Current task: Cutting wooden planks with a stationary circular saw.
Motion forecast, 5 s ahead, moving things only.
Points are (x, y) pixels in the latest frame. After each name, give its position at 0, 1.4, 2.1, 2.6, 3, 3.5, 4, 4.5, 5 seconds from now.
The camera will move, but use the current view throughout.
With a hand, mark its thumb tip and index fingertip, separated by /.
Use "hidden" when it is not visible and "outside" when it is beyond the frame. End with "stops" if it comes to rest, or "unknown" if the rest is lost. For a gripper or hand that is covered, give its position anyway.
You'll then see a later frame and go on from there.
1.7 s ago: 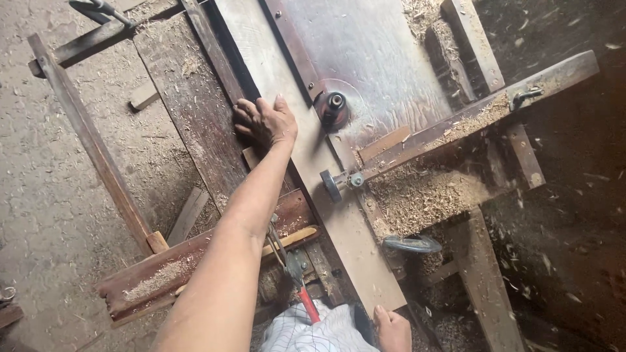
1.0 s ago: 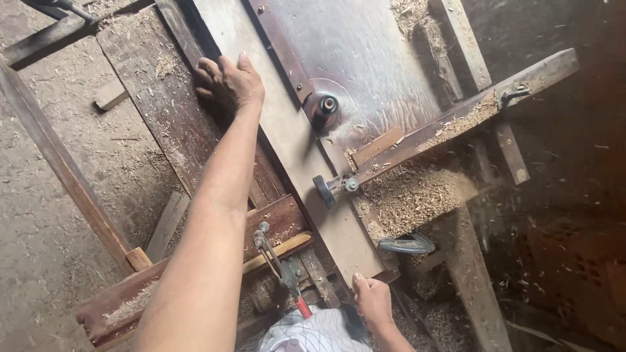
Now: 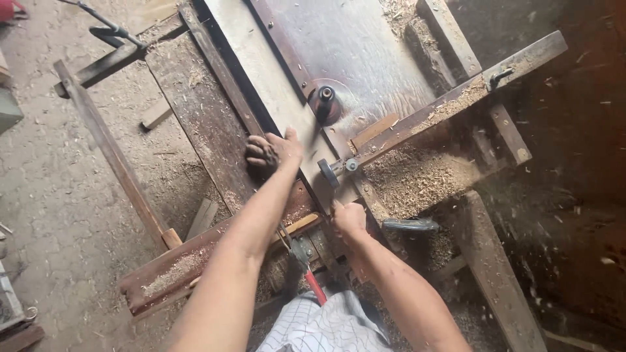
pale wooden plank: (274, 88) (272, 81) (259, 56) (247, 40) outside outside hidden hidden hidden
tan wooden plank: (501, 279) (501, 279) (501, 279) (501, 279) (501, 279) (501, 279) (501, 279) (510, 244) (502, 290)
left hand: (290, 128)/(266, 137) (291, 114)/(274, 126) (275, 84)/(260, 99) (258, 63)/(244, 79) (262, 64)/(255, 82) (254, 16)/(241, 17) (420, 156)/(404, 145) (465, 241)/(484, 226) (450, 271)/(456, 254)
right hand: (332, 199)/(334, 218) (384, 227)/(422, 215) (382, 222)/(417, 209) (380, 219)/(412, 205) (382, 217)/(414, 206) (356, 212)/(392, 202) (368, 226)/(393, 203) outside (419, 334)/(413, 332)

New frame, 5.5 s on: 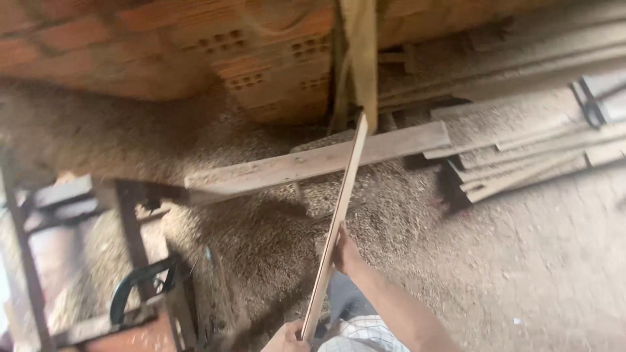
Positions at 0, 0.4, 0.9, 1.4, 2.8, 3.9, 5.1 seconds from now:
tan wooden plank: (335, 235) (258, 309) outside outside outside outside outside
left hand: (307, 336)/(311, 327) outside outside outside outside outside outside
right hand: (342, 225)/(328, 231) (270, 328)/(271, 331) outside outside outside outside outside

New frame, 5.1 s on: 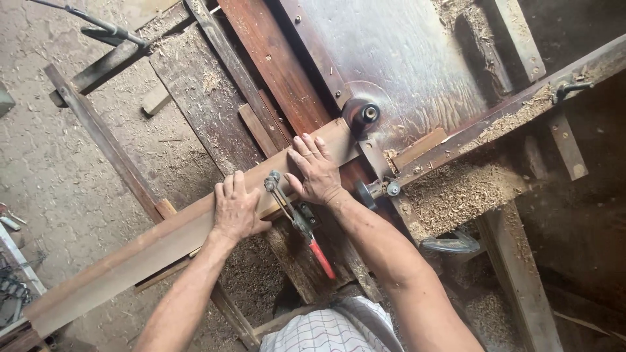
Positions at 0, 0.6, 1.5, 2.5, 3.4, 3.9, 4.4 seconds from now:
tan wooden plank: (196, 227) (192, 221) (178, 209) (155, 207) outside (411, 343) (431, 333)
reddish wooden sliding carriage: (215, 240) (210, 235) (200, 219) (213, 199) (279, 323) stops
red-handled toggle clamp: (298, 221) (298, 221) (298, 221) (276, 215) (367, 349) stops
left hand: (269, 226)/(251, 202) (267, 219)/(248, 194) (265, 202)/(243, 177) (243, 163)/(216, 156) outside outside outside
right hand: (288, 175)/(292, 147) (286, 169)/(289, 141) (281, 147)/(285, 119) (309, 220)/(312, 208) outside outside outside

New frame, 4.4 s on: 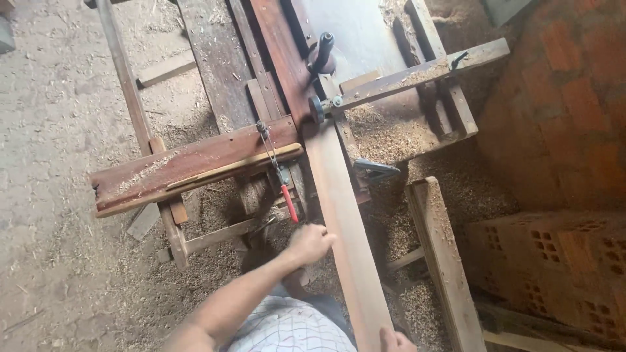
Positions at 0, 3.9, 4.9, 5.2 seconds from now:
tan wooden plank: (350, 249) (284, 118) (282, 97) (278, 82)
left hand: (332, 231)/(324, 242) (263, 54)/(236, 54) (257, 46)/(248, 54) (249, 32)/(244, 40)
right hand: (386, 319)/(389, 331) (363, 289)/(360, 295) (337, 218)/(334, 233) (327, 195)/(323, 207)

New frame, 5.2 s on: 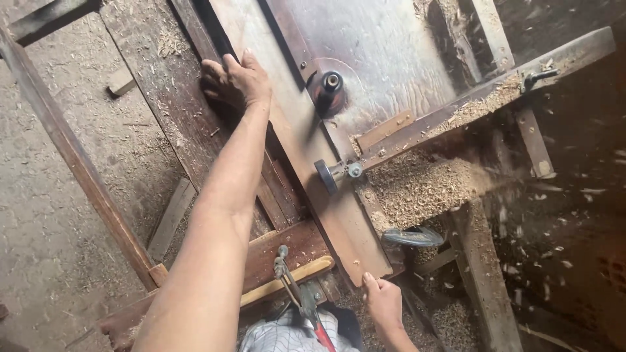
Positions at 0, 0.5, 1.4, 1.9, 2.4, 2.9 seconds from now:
tan wooden plank: (293, 127) (283, 108) (274, 78) (271, 64) (262, 49) outside
left hand: (243, 49)/(237, 56) (240, 44)/(206, 46) (294, 121)/(274, 130) (279, 86)/(261, 97) (256, 55)/(247, 69) (258, 75)/(244, 69)
right hand: (366, 274)/(362, 291) (344, 241)/(344, 260) (317, 229)/(317, 222) (385, 255)/(415, 244) (384, 253)/(410, 241) (384, 251)/(411, 241)

